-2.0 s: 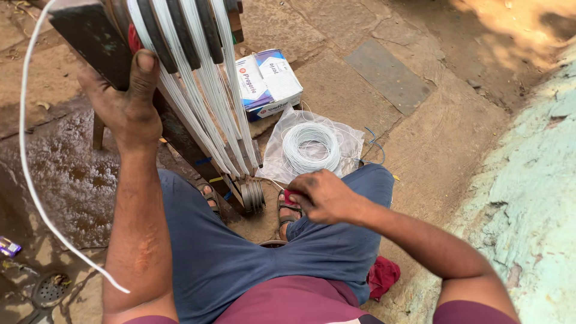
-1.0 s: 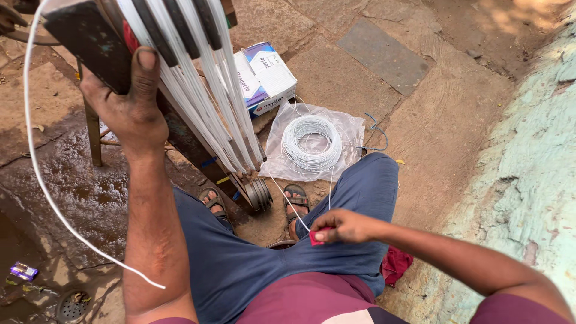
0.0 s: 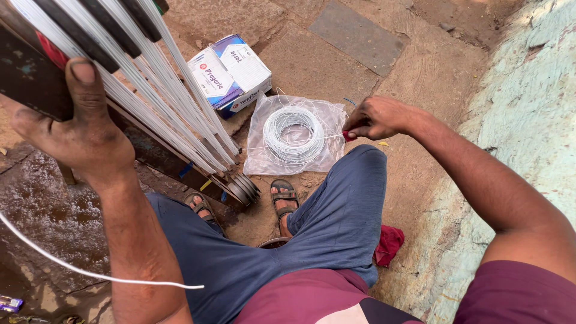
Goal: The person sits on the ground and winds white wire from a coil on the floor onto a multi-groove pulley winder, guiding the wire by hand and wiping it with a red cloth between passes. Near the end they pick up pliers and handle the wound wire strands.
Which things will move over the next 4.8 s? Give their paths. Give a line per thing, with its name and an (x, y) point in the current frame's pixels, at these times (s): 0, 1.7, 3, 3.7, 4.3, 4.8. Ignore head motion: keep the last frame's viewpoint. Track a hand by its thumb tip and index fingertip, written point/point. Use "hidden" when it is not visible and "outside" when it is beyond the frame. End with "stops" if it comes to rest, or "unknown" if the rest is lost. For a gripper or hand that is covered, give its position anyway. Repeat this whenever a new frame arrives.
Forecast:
multi-groove pulley winder with wound wire: (121, 86) (92, 142) (212, 162) (184, 175) (198, 182) (206, 179)
small red wiping cloth: (347, 135) hidden (177, 110) (239, 144) (259, 181) (275, 212)
left hand: (93, 81)/(108, 93) (78, 179)/(35, 158) (199, 175)/(186, 163) (185, 199)/(172, 186) (193, 202)/(173, 187) (195, 179)/(186, 169)
right hand: (353, 138)/(347, 134) outside (199, 109)/(183, 106) (250, 142)/(245, 147) (255, 199)/(255, 194) (280, 209)/(272, 208)

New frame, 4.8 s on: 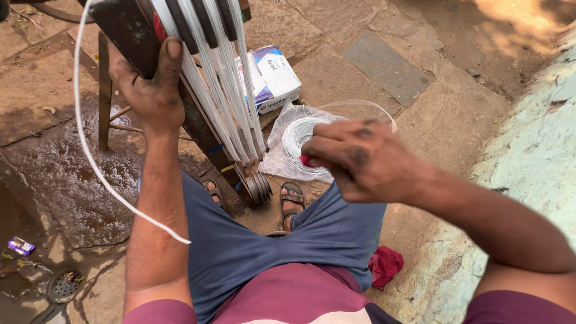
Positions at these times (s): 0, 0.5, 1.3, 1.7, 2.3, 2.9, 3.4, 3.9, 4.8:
multi-groove pulley winder with wound wire: (198, 72) (211, 78) (198, 57) (199, 53) (201, 53) (205, 50) (158, 79) (71, 149) (204, 143)
small red wiping cloth: (307, 160) (296, 170) (286, 180) (286, 191) (287, 181) (294, 186) (298, 208) (289, 207) (337, 99)
left hand: (176, 52)/(167, 45) (184, 78)/(182, 65) (185, 45)/(180, 45) (186, 50)/(189, 52) (190, 49)/(186, 53) (192, 48)/(190, 57) (162, 100)/(125, 80) (22, 203)/(13, 173) (283, 213)/(286, 203)
right hand: (317, 157)/(302, 154) outside (289, 184)/(288, 180) (291, 186)/(290, 183) (290, 181)/(287, 181) (301, 181)/(297, 186) (307, 209)/(297, 201) (300, 212)/(290, 202) (339, 105)/(331, 105)

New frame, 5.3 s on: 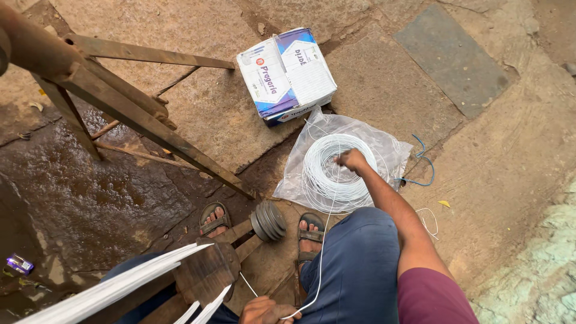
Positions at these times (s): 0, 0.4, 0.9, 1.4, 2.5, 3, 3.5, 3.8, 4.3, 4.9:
small red wiping cloth: hidden hidden hidden (382, 170) (379, 184) (381, 169) (381, 172) (374, 181) (365, 194) hidden
left hand: (293, 313)/(291, 307) (293, 314)/(289, 308) (289, 303)/(290, 302) (247, 296)/(259, 297) (284, 275)/(284, 266) (302, 244)/(296, 232) (359, 197)/(361, 193) (380, 166)/(382, 163) (276, 103)/(276, 95) (216, 172)/(217, 170)
right hand: (330, 151)/(337, 157) (289, 100)/(291, 103) (329, 125)/(332, 136) (391, 148)/(371, 155) (373, 172)/(371, 175) (375, 151)/(372, 147) (386, 157)/(369, 143) (360, 168)/(346, 168) (375, 181)/(370, 181) (304, 125)/(306, 117)

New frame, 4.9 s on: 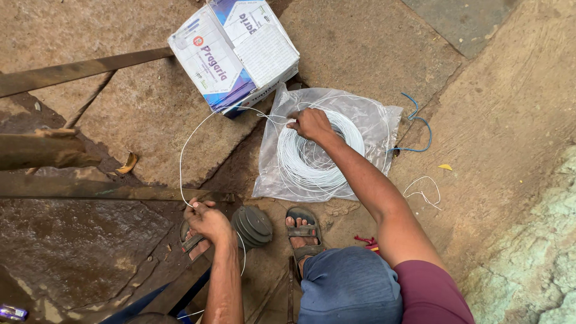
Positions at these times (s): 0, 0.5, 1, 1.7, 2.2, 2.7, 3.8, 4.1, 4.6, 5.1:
small red wiping cloth: hidden hidden hidden hidden (370, 145) hidden (369, 152) stops
coil of white wire: (320, 151) (320, 151) (320, 151) (320, 151) (324, 152) (324, 153) (331, 152) (337, 153) (335, 152) (331, 153)
left hand: (191, 200)/(193, 195) (224, 188)/(182, 190) (291, 170)/(283, 159) (294, 171)/(276, 163) (273, 161)/(269, 161) (244, 180)/(208, 173) (319, 150)/(291, 136) (318, 150)/(302, 139) (319, 156)/(291, 131) (295, 130)/(268, 110)
right hand: (287, 121)/(289, 110) (381, 152)/(382, 139) (363, 172)/(369, 164) (323, 158)/(326, 137) (352, 140)/(368, 129) (351, 148)/(362, 139) (353, 157)/(363, 157) stops

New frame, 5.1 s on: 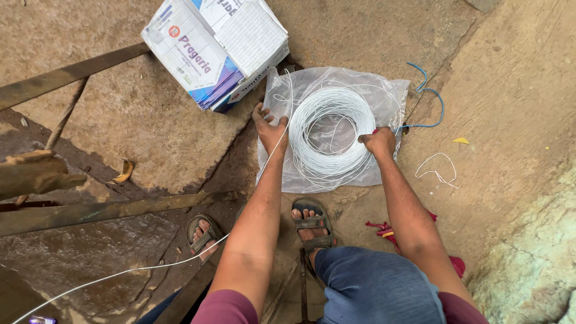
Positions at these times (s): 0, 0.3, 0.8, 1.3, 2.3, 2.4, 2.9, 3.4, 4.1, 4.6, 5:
multi-groove pulley winder with wound wire: (184, 297) (184, 297) (184, 297) (184, 297) (184, 297) (184, 297) outside (63, 313) (75, 305) (80, 291) outside
small red wiping cloth: (375, 131) (371, 130) (368, 136) (366, 142) (419, 156) (297, 177) outside outside outside outside outside
left hand: (290, 112)/(259, 93) (303, 106)/(271, 81) (328, 128)/(335, 106) (324, 137)/(326, 112) outside unknown
right hand: (355, 137)/(370, 135) (353, 135)/(370, 132) (351, 135)/(366, 133) (345, 135)/(374, 142) (433, 202)/(414, 160) (302, 250)/(273, 202) unknown

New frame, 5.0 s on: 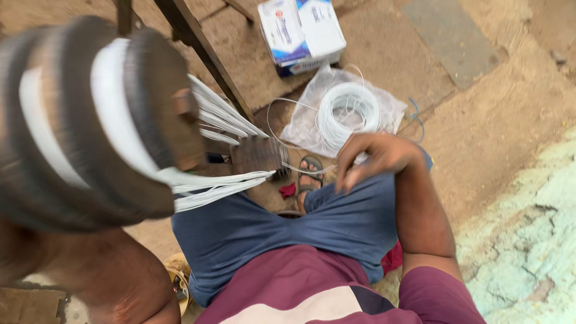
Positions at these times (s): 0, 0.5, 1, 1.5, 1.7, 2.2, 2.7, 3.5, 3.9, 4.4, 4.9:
multi-groove pulley winder with wound wire: (121, 135) (146, 166) (129, 165) (133, 126) (113, 147) (125, 167) (139, 194) (155, 186) (150, 160) (150, 155) (170, 127)
small red wiping cloth: (288, 191) (295, 178) (303, 164) (312, 149) (304, 131) (293, 96) (254, 49) (263, 87) (279, 94) (307, 104) (296, 64)
left hand: (46, 228)/outside (97, 234)/(71, 190) (92, 228)/(62, 184) (25, 189)/outside (22, 193)/outside (34, 216)/outside (34, 248)/outside (59, 231)/outside (56, 209)/outside (65, 190)/outside (116, 172)/(46, 94)
right hand: (345, 173)/(335, 174) (279, 197)/(283, 198) (289, 205)/(289, 198) (329, 147)/(321, 133) (318, 134)/(309, 113) (297, 91)/(296, 71) (264, 45)/(257, 32) (267, 92)/(257, 74) (288, 100)/(275, 77) (332, 93)/(309, 88) (303, 75)/(299, 69)

